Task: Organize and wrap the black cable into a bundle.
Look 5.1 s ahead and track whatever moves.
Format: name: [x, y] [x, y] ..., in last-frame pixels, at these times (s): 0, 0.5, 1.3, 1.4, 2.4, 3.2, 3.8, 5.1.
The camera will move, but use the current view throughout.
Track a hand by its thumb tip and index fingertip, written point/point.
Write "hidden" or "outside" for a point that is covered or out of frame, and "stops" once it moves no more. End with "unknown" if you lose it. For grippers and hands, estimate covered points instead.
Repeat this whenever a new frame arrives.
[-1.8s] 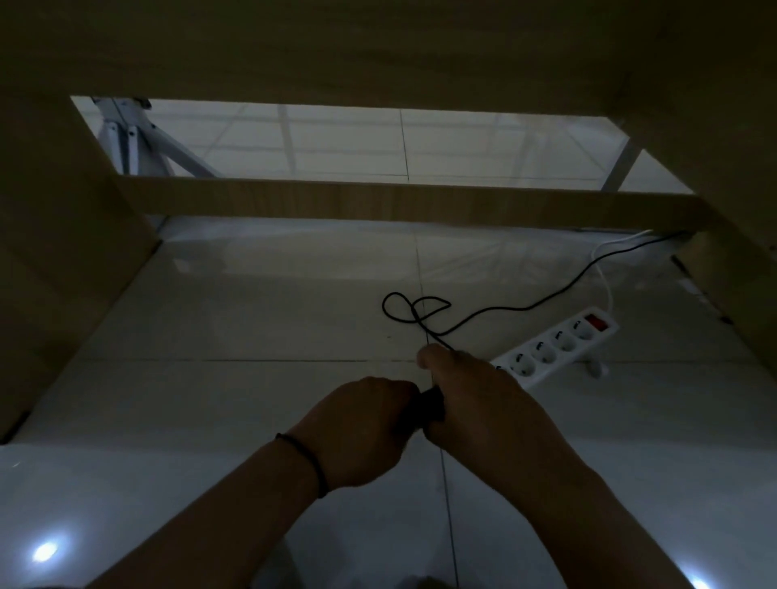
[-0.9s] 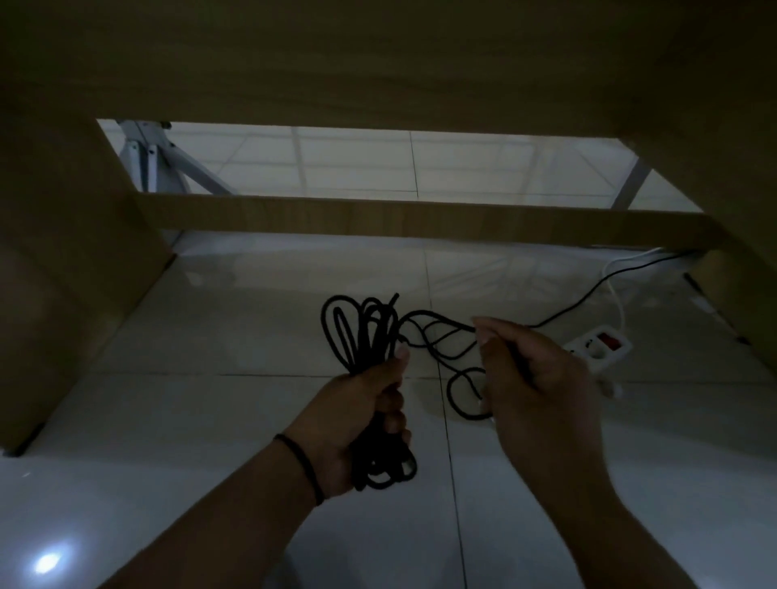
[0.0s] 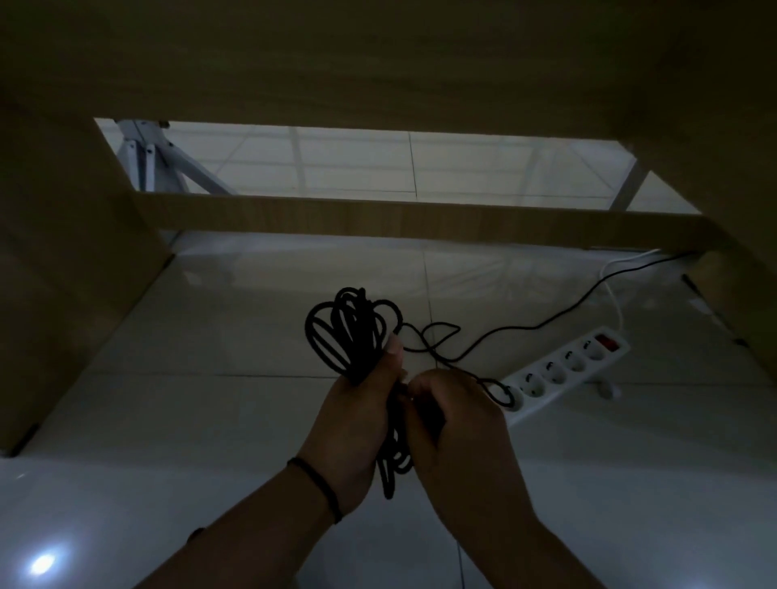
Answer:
black cable: [376, 389] [270, 334] [295, 333] [314, 344] [282, 321] [221, 312] [410, 342] [293, 346]
left hand: [399, 337]/[410, 376] [280, 289]/[285, 319] [331, 296]/[315, 332] [356, 313]/[344, 345] [316, 275]/[317, 303] [240, 265]/[247, 284] [454, 321]/[455, 324] [327, 313]/[324, 333]
right hand: [393, 396]/[398, 406] [377, 412]/[358, 400] [431, 398]/[434, 406] [435, 388]/[436, 402] [524, 362]/[507, 336] [463, 353]/[458, 366] [487, 338]/[479, 353] [553, 326]/[547, 345]

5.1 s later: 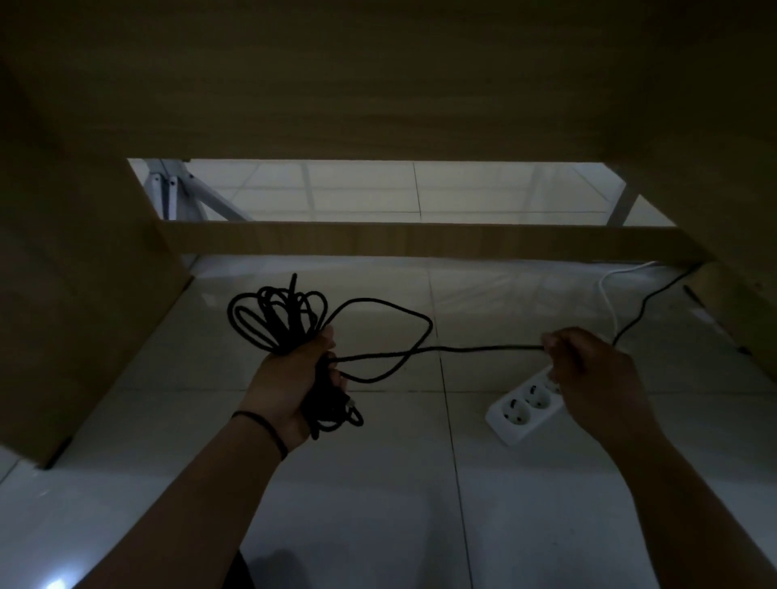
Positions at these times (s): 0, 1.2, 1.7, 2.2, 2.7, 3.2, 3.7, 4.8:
black cable: [306, 358] [287, 344] [335, 387] [375, 392] [364, 383] [309, 334] [348, 242] [664, 285]
left hand: [336, 328]/[334, 346] [332, 310]/[333, 334] [385, 344]/[366, 371] [413, 349]/[436, 364] [378, 336]/[397, 344] [318, 284]/[327, 317] [390, 191]/[381, 245] [643, 319]/[634, 332]
right hand: [547, 336]/[543, 354] [374, 343]/[365, 341] [431, 307]/[415, 326] [395, 370]/[384, 383] [394, 392]/[378, 379] [388, 390]/[395, 401] [429, 399]/[426, 416] [650, 223]/[587, 245]

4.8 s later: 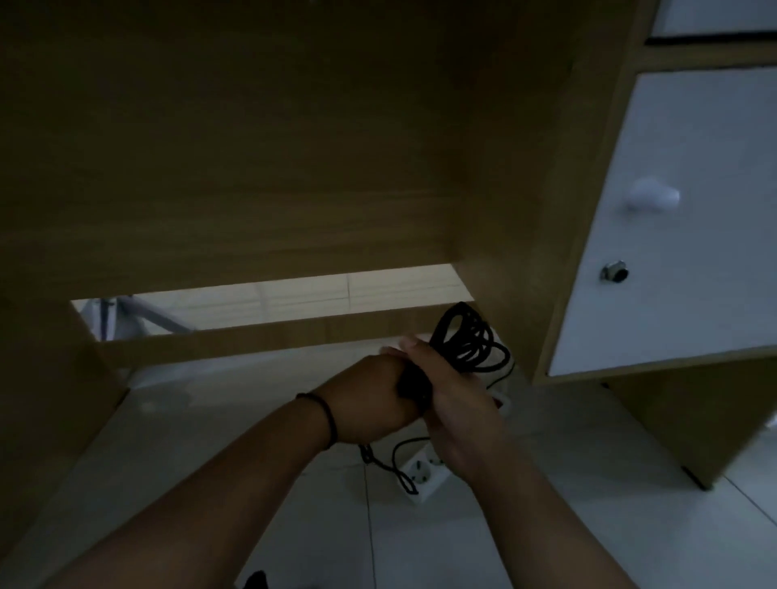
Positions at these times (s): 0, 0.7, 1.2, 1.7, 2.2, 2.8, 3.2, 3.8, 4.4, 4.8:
black cable: [431, 370] [456, 384] [452, 410] [438, 439] [388, 464] [393, 463] [414, 468] [462, 442] [410, 426] [394, 400]
left hand: [426, 393]/[429, 401] [387, 457]/[388, 460] [341, 404]/[350, 408] [339, 411]/[348, 400] [355, 408]/[368, 397] [353, 392]/[364, 387] [345, 395]/[356, 377] [354, 399]/[364, 390] [356, 377]/[385, 382] [374, 392]/[383, 360]
right hand: [402, 338]/[385, 349] [443, 345]/[451, 365] [437, 375]/[450, 397] [408, 406]/[425, 427] [361, 430]/[352, 429] [364, 453]/[374, 470] [392, 454]/[387, 459] [414, 428]/[426, 441] [389, 401]/[400, 423] [372, 370]/[375, 370]

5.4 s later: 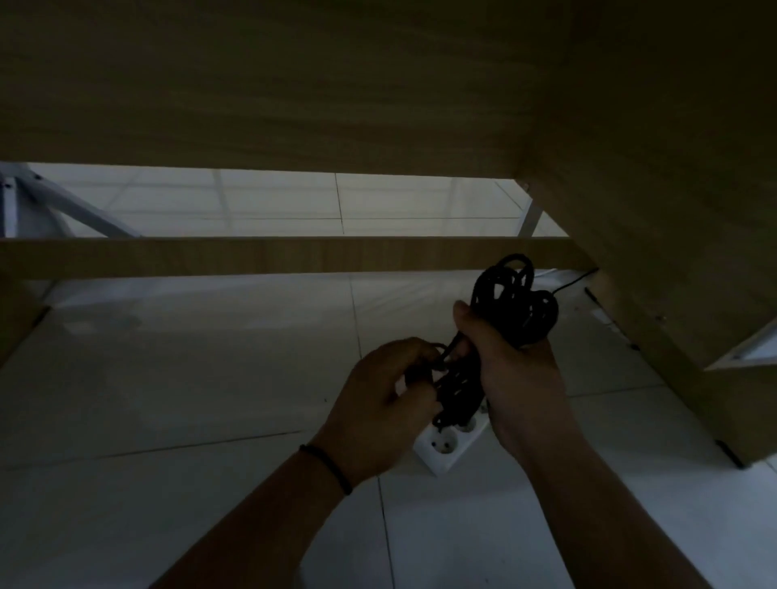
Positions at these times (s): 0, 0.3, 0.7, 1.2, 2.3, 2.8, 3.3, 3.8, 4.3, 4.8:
black cable: [488, 342] [492, 309] [444, 296] [404, 384] [373, 397] [415, 386] [475, 339] [447, 313] [463, 291] [471, 287]
left hand: [435, 374]/[452, 378] [418, 368]/[440, 367] [385, 335]/[381, 297] [386, 410]/[386, 340] [406, 358]/[385, 388] [441, 336]/[426, 365] [516, 309]/[525, 311] [458, 270]/[473, 285] [466, 251]/[476, 270] [493, 255]/[489, 254]
right hand: [458, 305]/[462, 328] [461, 266]/[450, 272] [414, 278]/[411, 272] [396, 394]/[388, 359] [434, 378]/[434, 336] [473, 321]/[457, 316] [493, 315]/[479, 316] [493, 330]/[476, 322] [497, 318]/[499, 288] [479, 355]/[488, 319]

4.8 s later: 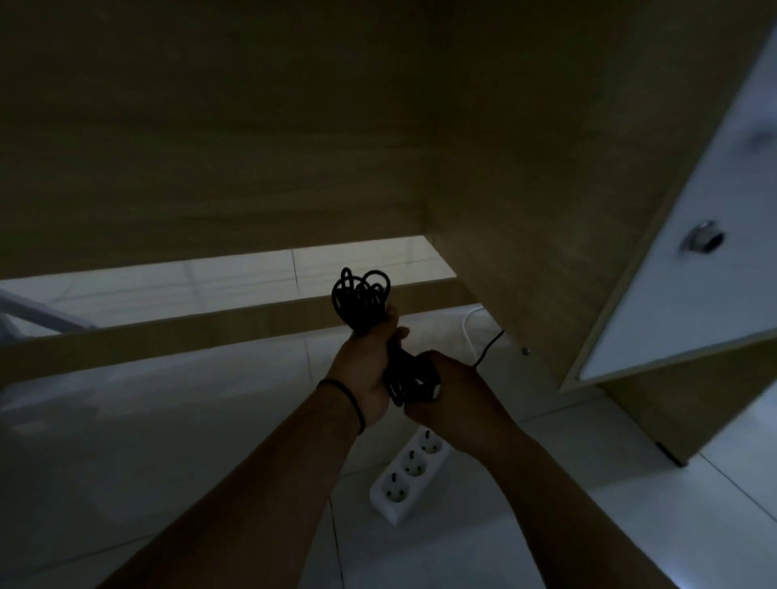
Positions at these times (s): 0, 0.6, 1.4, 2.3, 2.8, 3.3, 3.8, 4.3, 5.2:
black cable: [386, 340] [360, 328] [428, 349] [481, 368] [471, 375] [462, 381] [458, 365] [461, 379] [451, 378]
left hand: [398, 311]/[401, 308] [374, 301]/[369, 308] [449, 345]/[431, 351] [434, 383]/[446, 382] unknown
right hand: [399, 402]/[408, 366] [356, 374]/[359, 359] [409, 402]/[405, 389] [452, 365]/[448, 368] unknown

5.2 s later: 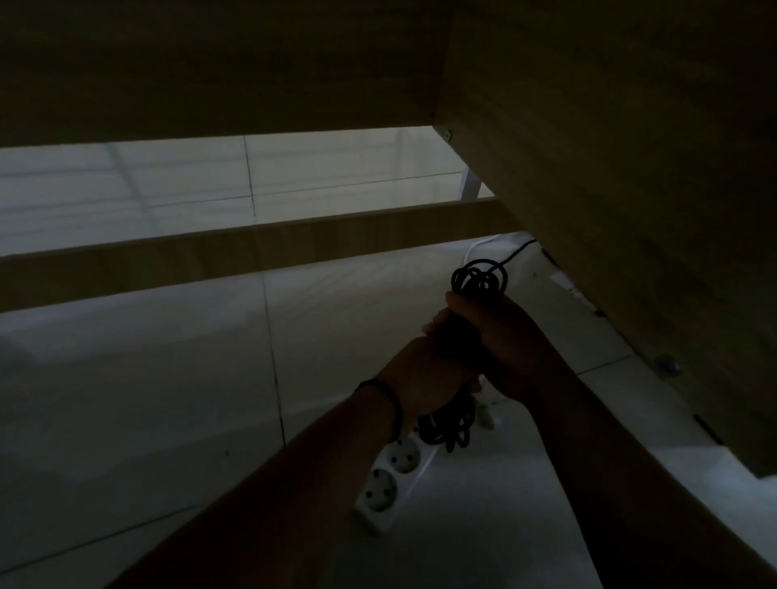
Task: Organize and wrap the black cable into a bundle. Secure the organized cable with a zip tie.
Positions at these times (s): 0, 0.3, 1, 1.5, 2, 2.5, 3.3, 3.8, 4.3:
black cable: [461, 350] [455, 358] [449, 360] [453, 353] [453, 352] [453, 352] [462, 366] [466, 358] [472, 345]
small white cable tie: [488, 417] [488, 417] [493, 416] [486, 384] [494, 372] [504, 377] [492, 340] [472, 333] [457, 337]
left hand: [480, 366]/[480, 371] [464, 364]/[464, 374] [457, 372]/[444, 392] [483, 362]/[486, 366] [481, 368]/[485, 381] [479, 367]/[476, 375] [450, 377]/[442, 387] [451, 362]/[443, 356] [454, 360]/[424, 278]
right hand: [447, 296]/[438, 315] [460, 298]/[438, 310] [492, 403]/[499, 412] [485, 388]/[478, 386] [492, 380]/[481, 375] [502, 373]/[488, 370] [493, 336]/[477, 345] [462, 339]/[453, 346] [454, 347]/[434, 335]

